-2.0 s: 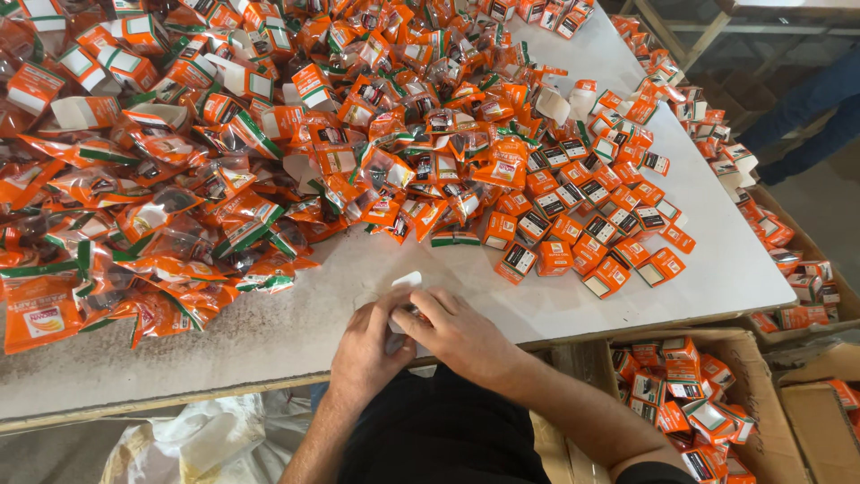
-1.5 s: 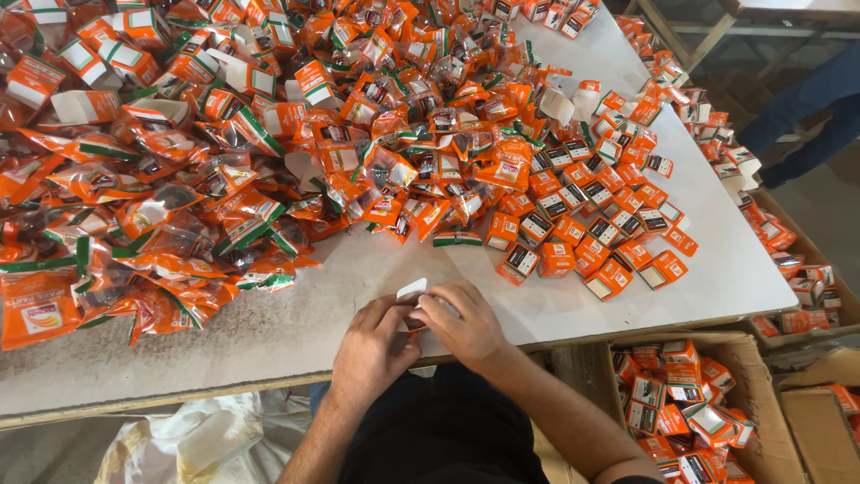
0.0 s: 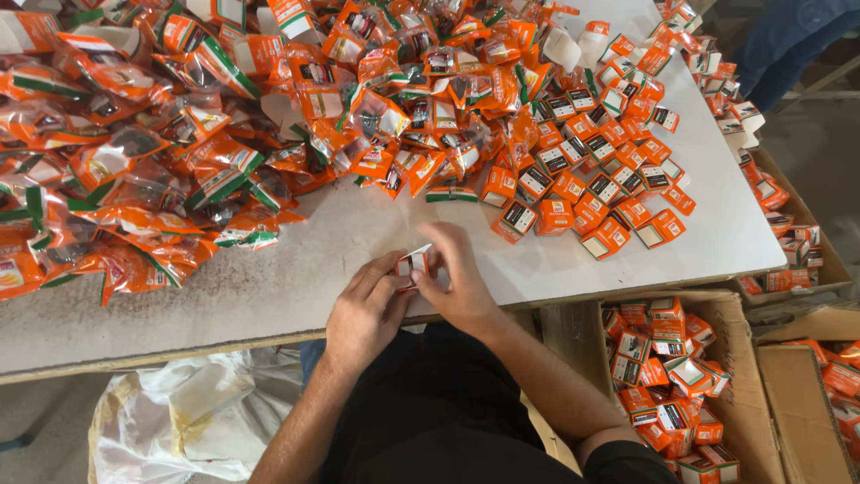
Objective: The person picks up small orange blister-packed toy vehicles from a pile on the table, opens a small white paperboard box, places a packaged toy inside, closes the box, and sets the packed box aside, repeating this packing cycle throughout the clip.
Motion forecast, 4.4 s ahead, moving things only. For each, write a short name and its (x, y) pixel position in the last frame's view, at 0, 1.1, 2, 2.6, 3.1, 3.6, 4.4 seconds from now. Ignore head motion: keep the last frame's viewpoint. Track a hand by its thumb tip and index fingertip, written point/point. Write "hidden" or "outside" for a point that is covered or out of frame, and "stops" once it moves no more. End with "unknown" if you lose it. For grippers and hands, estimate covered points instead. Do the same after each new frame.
small orange and white box: (414, 266) (406, 267) (510, 211) stops
small orange and white box: (258, 54) (258, 54) (258, 54) (261, 53) (346, 163) (412, 258) (421, 255)
orange plastic toy packet: hidden hidden (402, 173) (431, 276) (451, 262) (451, 260) (437, 242)
left hand: (410, 292)/(403, 279) (398, 303)/(400, 286) (388, 164)/(379, 144) (300, 105)/(298, 94) (357, 186)/(344, 162) (413, 282)/(389, 270) (423, 275)/(409, 229)
right hand: (414, 276)/(420, 237) (414, 304)/(408, 280) (407, 239)/(414, 190) (419, 273)/(412, 261) (426, 250)/(424, 228) (436, 248)/(442, 241) (418, 265)/(433, 228)

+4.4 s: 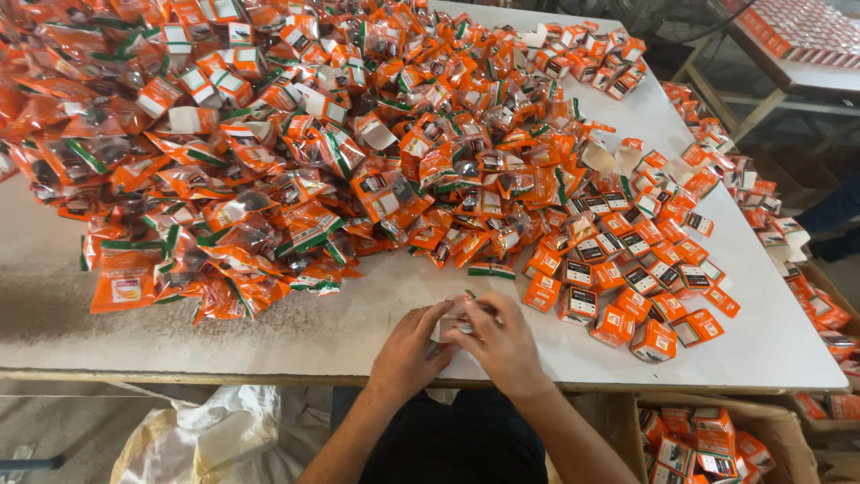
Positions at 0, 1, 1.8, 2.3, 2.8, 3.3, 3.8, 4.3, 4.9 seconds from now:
small orange and white box: (454, 327) (455, 322) (453, 317) (452, 334) (451, 331) (523, 291) stops
small orange and white box: (375, 132) (375, 132) (375, 132) (375, 132) (375, 132) (375, 132) (375, 133) (431, 309) (441, 335)
orange plastic toy packet: (470, 317) (456, 332) hidden hidden hidden hidden hidden hidden hidden
orange plastic toy packet: hidden hidden hidden hidden hidden (414, 324) (451, 355) (475, 354) (473, 332)
left hand: (453, 348)/(446, 301) (458, 348)/(453, 314) (452, 351)/(449, 332) (451, 354)/(436, 328) (437, 356)/(439, 336) (399, 325)/(395, 308) (387, 136)/(391, 125) (417, 326)/(426, 302) (444, 364)/(432, 330)
right hand: (450, 337)/(468, 303) (465, 327)/(460, 312) (463, 341)/(463, 326) (457, 347)/(458, 327) (462, 363)/(460, 341) (435, 369)/(438, 327) (442, 355)/(441, 341) (455, 347)/(466, 316) (455, 331)/(466, 313)

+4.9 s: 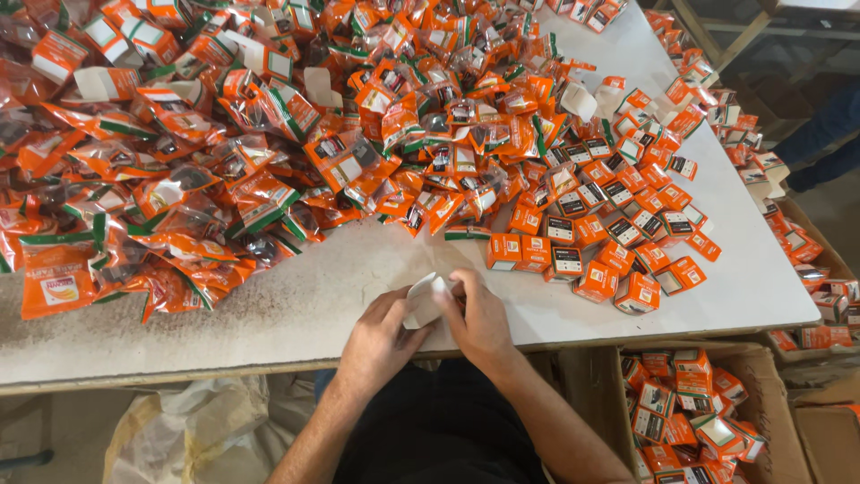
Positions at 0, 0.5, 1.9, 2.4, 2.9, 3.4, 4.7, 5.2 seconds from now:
small orange and white box: (425, 301) (423, 295) (435, 288) (430, 289) (437, 308) (436, 306) (490, 242) (490, 242)
small orange and white box: (320, 87) (320, 87) (320, 87) (320, 87) (320, 87) (320, 87) hidden (360, 77)
orange plastic toy packet: (457, 294) (456, 301) (431, 307) hidden hidden hidden hidden hidden
orange plastic toy packet: hidden hidden hidden hidden hidden hidden (361, 166) (442, 295)
left hand: (430, 329)/(414, 296) (427, 326)/(421, 277) (427, 320)/(424, 295) (427, 326)/(424, 305) (431, 327)/(419, 295) (432, 328)/(431, 305) (354, 102)/(352, 66) (353, 48)/(352, 38)
right hand: (439, 295)/(448, 276) (441, 318)/(465, 281) (435, 317)/(434, 288) (439, 312)/(435, 296) (441, 326)/(440, 300) (441, 319)/(440, 300) (322, 192)/(321, 155) (424, 296)/(425, 270)

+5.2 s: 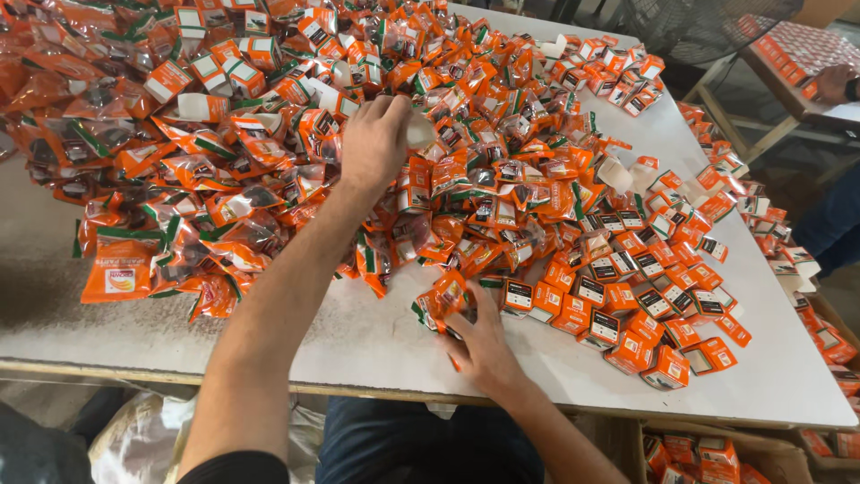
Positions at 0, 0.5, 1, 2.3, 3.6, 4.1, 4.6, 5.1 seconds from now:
small orange and white box: (417, 130) (436, 364) (461, 355) (447, 327) (442, 334) (450, 359) (443, 370) (451, 372)
orange plastic toy packet: (458, 343) (488, 357) (497, 352) (450, 343) (441, 344) hidden hidden hidden
left hand: (412, 105)/(413, 96) (417, 362)/(428, 337) (450, 359)/(452, 327) (454, 359)/(449, 320) (430, 372)/(438, 352) (434, 386)/(433, 367) (429, 389)/(419, 351) (429, 388)/(433, 381)
right hand: (439, 341)/(444, 316) (492, 360)/(483, 336) (480, 342)/(491, 323) (462, 350)/(452, 327) (455, 373)/(475, 343) (453, 368)/(487, 324) (437, 396)/(445, 362) (441, 387)/(445, 368)

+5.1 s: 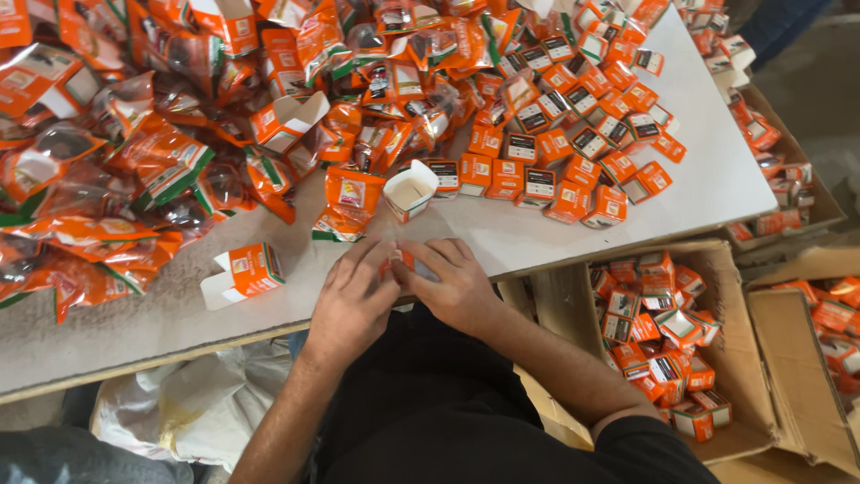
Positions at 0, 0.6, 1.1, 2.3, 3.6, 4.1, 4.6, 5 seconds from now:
small orange and white box: (505, 179) (505, 179) (543, 154) (560, 135) stops
small orange and white box: (474, 173) (471, 175) (510, 147) (532, 127) stops
small orange and white box: (442, 176) (437, 175) (480, 139) (486, 119) hidden hidden hidden hidden
small orange and white box: (407, 263) (572, 165) (563, 105) hidden hidden hidden hidden hidden
small orange and white box: (410, 191) (410, 191) (410, 191) (394, 176) (393, 253) (389, 239) (376, 235) (390, 243)
orange plastic toy packet: hidden hidden hidden (413, 130) (424, 238) (424, 240) (384, 239) (400, 251)
left hand: (393, 284)/(393, 277) (491, 237)/(454, 160) (542, 178)/(518, 110) (392, 212)/(376, 203) (375, 275)/(375, 257) (393, 263)/(379, 228) (389, 272)/(371, 220) (394, 268)/(388, 241)
right hand: (403, 280)/(401, 262) (560, 205)/(597, 166) (536, 176)/(585, 109) (401, 128)/(406, 98) (411, 236)/(418, 214) (418, 264)/(421, 222) (387, 270)/(381, 227) (427, 266)/(396, 240)

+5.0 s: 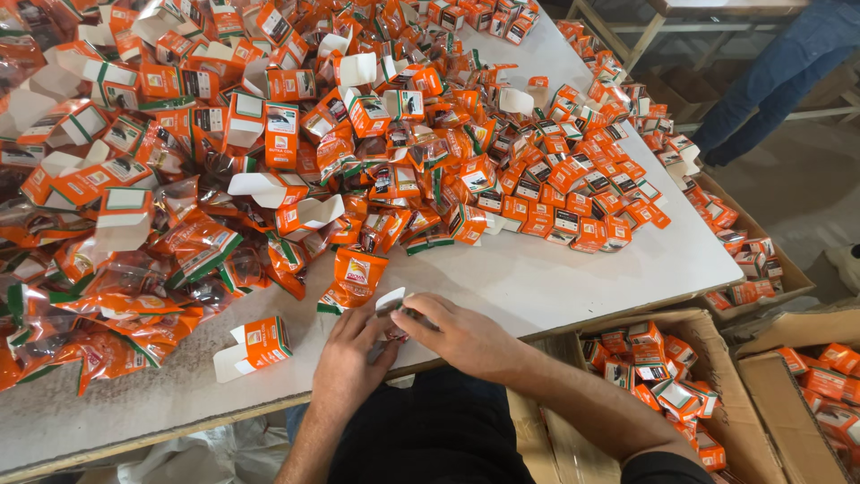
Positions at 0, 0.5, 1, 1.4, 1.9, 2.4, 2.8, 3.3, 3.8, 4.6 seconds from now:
small orange and white box: (391, 317) (397, 312) (400, 310) (398, 302) (397, 305) (407, 314) (410, 325) (410, 321) (434, 316) (532, 238)
small orange and white box: (257, 347) (257, 347) (257, 347) (257, 347) (257, 347) (257, 347) (257, 347) (257, 347) (257, 347) (328, 321)
orange plastic toy packet: (353, 280) (353, 280) (353, 280) (353, 280) (353, 280) (353, 280) (353, 280) (353, 280) (353, 280) (404, 334)
left hand: (392, 345)/(388, 318) (403, 344)/(388, 312) (399, 348)/(401, 312) (398, 345)/(395, 307) (394, 347)/(391, 315) (407, 343)/(398, 324) (405, 345)/(385, 324) (405, 347)/(383, 320) (394, 357)/(395, 333) (327, 361)/(333, 332)
right hand: (425, 341)/(395, 316) (403, 319)/(403, 309) (408, 337)/(406, 305) (416, 337)/(420, 311) (412, 332)/(413, 308) (414, 325)/(412, 307) (428, 329)/(405, 312) (414, 338)/(408, 324) (444, 335)/(433, 322) (411, 330)/(398, 308)

